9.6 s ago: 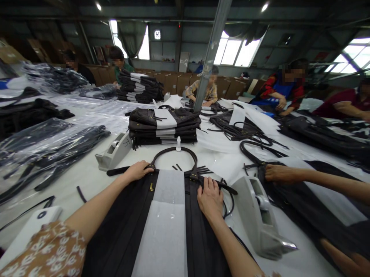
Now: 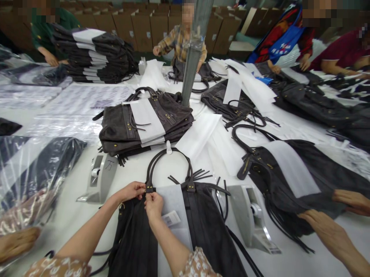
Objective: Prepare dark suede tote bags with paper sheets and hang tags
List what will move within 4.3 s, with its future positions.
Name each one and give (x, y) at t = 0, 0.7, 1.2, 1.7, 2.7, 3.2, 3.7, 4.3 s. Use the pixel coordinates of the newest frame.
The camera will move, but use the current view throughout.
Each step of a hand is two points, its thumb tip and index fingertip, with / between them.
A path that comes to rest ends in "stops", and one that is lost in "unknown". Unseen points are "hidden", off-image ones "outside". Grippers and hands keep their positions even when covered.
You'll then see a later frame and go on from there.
white hang tag with string: (171, 219) (159, 217) (149, 216) (149, 213) (149, 205) (146, 214) (148, 190) (150, 190)
left hand: (148, 191)/(146, 194) (142, 185)/(140, 190) (137, 184)/(139, 187) (141, 184)/(141, 185) (139, 180)/(140, 186) (134, 182)/(134, 181) (134, 184)/(134, 180) (147, 186)/(149, 181)
right hand: (149, 192)/(145, 197) (146, 216)/(141, 202) (149, 193)/(146, 189) (146, 188)/(143, 190) (155, 207)/(145, 204) unknown

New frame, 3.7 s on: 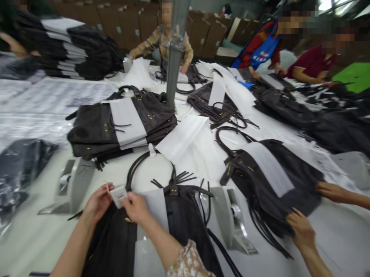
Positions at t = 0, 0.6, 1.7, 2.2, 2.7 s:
white hang tag with string: (120, 197) (124, 199) (106, 242) stops
left hand: (110, 190)/(111, 185) (125, 192)/(128, 185) unknown
right hand: (123, 198)/(124, 199) (125, 196)/(125, 201) (198, 207)/(197, 200) (187, 199)/(195, 196) (187, 198)/(191, 190)

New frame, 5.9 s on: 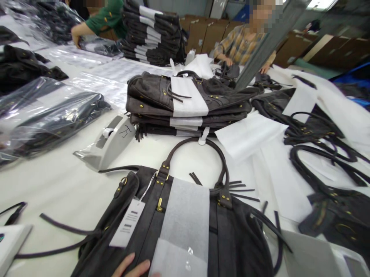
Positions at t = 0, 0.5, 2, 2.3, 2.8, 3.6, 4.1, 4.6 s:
dark suede tote bag with paper band: hidden (179, 233) (172, 207) (173, 215) (183, 217) stops
white hang tag with string: (128, 223) (128, 223) (128, 223) (128, 223) (128, 224) (134, 220) (141, 206) (141, 207)

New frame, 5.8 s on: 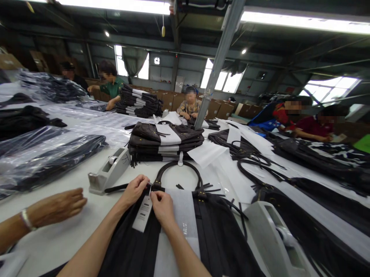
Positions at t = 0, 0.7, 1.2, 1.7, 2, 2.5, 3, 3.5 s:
white hang tag with string: (143, 214) (146, 207) (147, 207) (148, 207) (144, 211) (157, 186) (151, 193) (154, 191)
left hand: (148, 178)/(148, 183) (153, 180)/(153, 185) (155, 182)/(156, 183) (150, 191)/(147, 192) (151, 188)/(144, 192) (148, 184)/(151, 181) (156, 191)/(159, 182) (153, 191)/(163, 183)
right hand: (153, 192)/(150, 195) (157, 184)/(155, 186) (158, 184)/(157, 186) (162, 194)/(156, 190) (154, 206)/(144, 203) (157, 187)/(155, 188) (154, 191)/(150, 192) (155, 199)/(151, 183)

